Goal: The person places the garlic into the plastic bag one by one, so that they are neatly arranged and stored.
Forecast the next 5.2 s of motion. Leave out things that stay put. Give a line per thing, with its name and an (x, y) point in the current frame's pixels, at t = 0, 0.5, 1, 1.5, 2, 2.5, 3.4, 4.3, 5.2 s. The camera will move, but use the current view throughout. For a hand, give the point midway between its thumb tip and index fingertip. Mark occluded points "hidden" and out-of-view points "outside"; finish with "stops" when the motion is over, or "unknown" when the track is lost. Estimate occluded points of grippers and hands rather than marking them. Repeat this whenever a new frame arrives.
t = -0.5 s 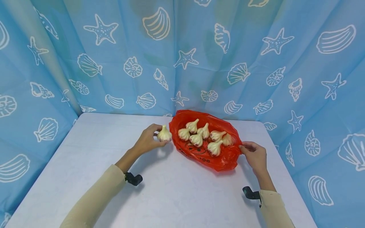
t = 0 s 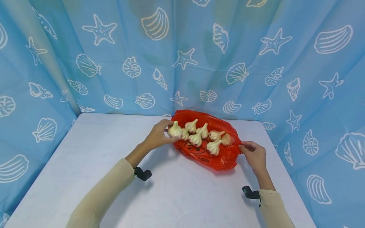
white garlic bulb: (176, 131) (193, 133) (210, 138) (218, 147) (223, 150) (227, 149) (232, 150) (230, 150) (228, 150)
left hand: (181, 131) (196, 133) (213, 138) (221, 145) (226, 148) (230, 148) (235, 149) (233, 148) (229, 148)
right hand: (241, 142) (242, 142) (243, 142) (246, 139) (247, 137) (247, 136) (246, 137) stops

